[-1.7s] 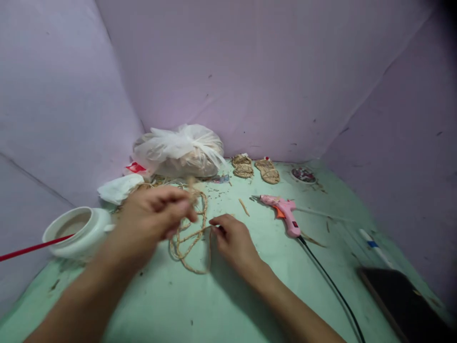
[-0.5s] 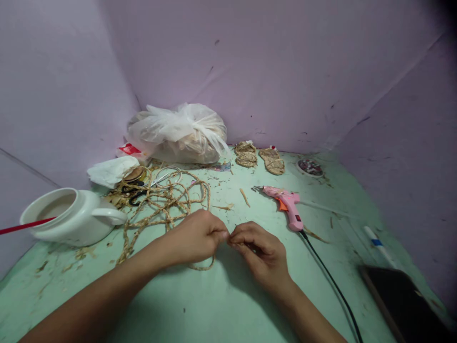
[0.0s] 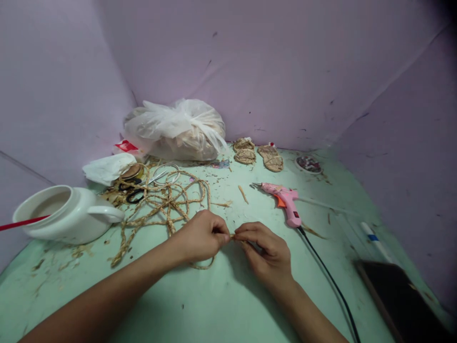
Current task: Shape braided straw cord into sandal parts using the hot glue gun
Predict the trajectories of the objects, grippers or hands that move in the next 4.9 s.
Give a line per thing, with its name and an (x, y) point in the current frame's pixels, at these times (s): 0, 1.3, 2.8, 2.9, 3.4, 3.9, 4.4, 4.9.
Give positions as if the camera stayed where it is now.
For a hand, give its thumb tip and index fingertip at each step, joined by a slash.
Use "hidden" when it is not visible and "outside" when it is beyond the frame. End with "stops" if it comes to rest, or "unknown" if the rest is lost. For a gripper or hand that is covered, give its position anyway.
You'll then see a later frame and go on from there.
braided straw cord: (170, 205) (176, 214) stops
left hand: (226, 240)/(227, 248) (239, 266)/(237, 270) (240, 258)/(246, 265) (242, 259)/(246, 265) (243, 260)/(243, 272) (242, 255)/(242, 264) (238, 259)/(244, 274) (234, 251)/(234, 254)
right hand: (243, 239)/(233, 241) (251, 261)/(247, 263) (252, 249)/(252, 250) (252, 249)/(251, 250) (251, 250)/(250, 246) (247, 257)/(250, 271) (250, 261)/(255, 271) (255, 258)/(236, 249)

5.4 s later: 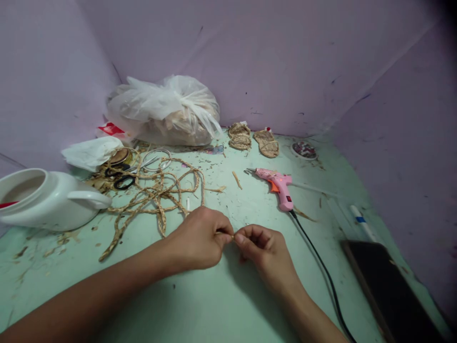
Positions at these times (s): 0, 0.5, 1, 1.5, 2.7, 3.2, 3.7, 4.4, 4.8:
braided straw cord: (161, 198) (164, 199) (163, 199) (161, 199) hidden hidden hidden (186, 228) (176, 193)
thin white tape roll: (156, 161) (156, 161) (156, 161) (156, 161) (156, 161) (159, 153) (163, 144) (226, 192) (236, 207)
left hand: (227, 237)/(230, 245) (225, 220)/(229, 228) (225, 218)/(211, 233) (222, 242)/(222, 253) (63, 125)/(73, 129) (156, 159)/(154, 157) (157, 155)/(159, 157) (221, 205)/(219, 208) (230, 219)/(230, 223)
right hand: (232, 234)/(236, 244) (238, 233)/(237, 241) (237, 234)/(236, 243) (239, 245)/(228, 243) unknown

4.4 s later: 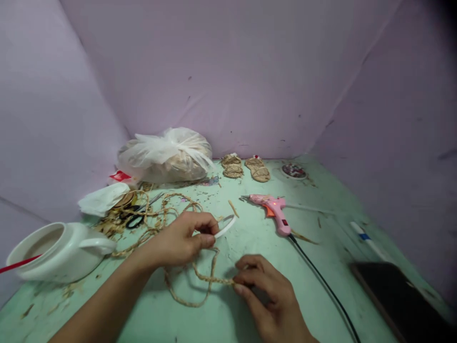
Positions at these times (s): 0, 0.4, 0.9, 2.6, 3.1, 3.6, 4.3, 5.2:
braided straw cord: (186, 267) (175, 233) (175, 228) hidden (171, 230) (166, 229) (164, 233) (165, 228)
thin white tape roll: (220, 226) (232, 239) (236, 243) (184, 190) (230, 243) (231, 249) (232, 252) (227, 236)
left hand: (215, 239)/(214, 243) (225, 254)/(226, 257) (223, 250)/(229, 257) (187, 204)/(187, 206) (231, 258)/(234, 260) (228, 250)/(235, 259) (230, 251)/(237, 257) (222, 238)/(228, 241)
right hand: (242, 285)/(234, 291) (250, 281)/(240, 280) (250, 268)/(249, 274) unknown

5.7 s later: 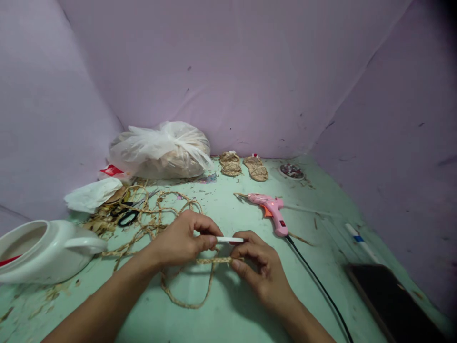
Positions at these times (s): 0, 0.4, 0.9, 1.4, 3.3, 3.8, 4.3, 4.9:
braided straw cord: (159, 229) (161, 231) (163, 234) (162, 235) hidden (159, 240) (158, 239) (169, 243)
thin white tape roll: (224, 238) (224, 228) (222, 227) (219, 226) (219, 231) (220, 229) (218, 228) (156, 182)
left hand: (219, 245)/(223, 249) (220, 243)/(226, 247) (224, 250)/(226, 256) (222, 247)/(224, 253) (212, 255)/(215, 257) (215, 242)/(220, 248) (219, 241)/(221, 251) (161, 190)/(170, 191)
right hand: (233, 259)/(232, 264) (237, 269)/(230, 269) (232, 272)/(228, 275) (234, 268)/(229, 270) unknown

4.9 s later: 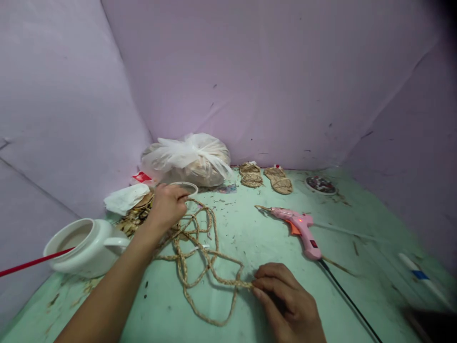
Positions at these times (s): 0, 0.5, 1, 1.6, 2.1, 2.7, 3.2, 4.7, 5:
braided straw cord: (194, 252) (185, 238) (185, 243) stops
left hand: (187, 198)/(195, 199) (235, 240)/(243, 244) (238, 254)/(244, 263) (255, 253)/(255, 259) (251, 252)/(253, 260) (261, 266)/(256, 279) (267, 266)/(258, 279) (276, 268)/(258, 306) (265, 276)/(261, 286)
right hand: (261, 287)/(254, 292) (263, 290)/(254, 292) (263, 289)/(254, 289) (264, 267)/(259, 270) (264, 264)/(263, 270) (265, 269)/(260, 274) (267, 273)/(262, 277) (277, 302)/(256, 293) (277, 297)/(259, 289)

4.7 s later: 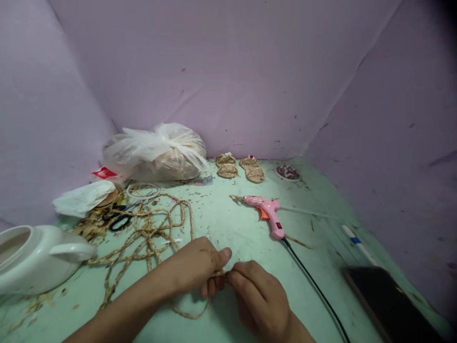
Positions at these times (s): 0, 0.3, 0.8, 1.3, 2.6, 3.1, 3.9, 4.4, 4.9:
left hand: (238, 252)/(220, 291) (229, 261)/(225, 271) (230, 255)/(231, 269) (234, 253)/(230, 262) (234, 266)/(226, 275) (223, 266)/(229, 275) (226, 261)/(227, 271) (224, 267)/(226, 272) (223, 270)/(227, 271)
right hand: (240, 283)/(220, 278) (240, 278)/(222, 274) (232, 260)/(237, 261) (241, 261)/(233, 265) (240, 269)/(234, 277) (236, 256)/(246, 278) (239, 263)/(230, 262) (238, 264)/(236, 273) (238, 264)/(237, 273)

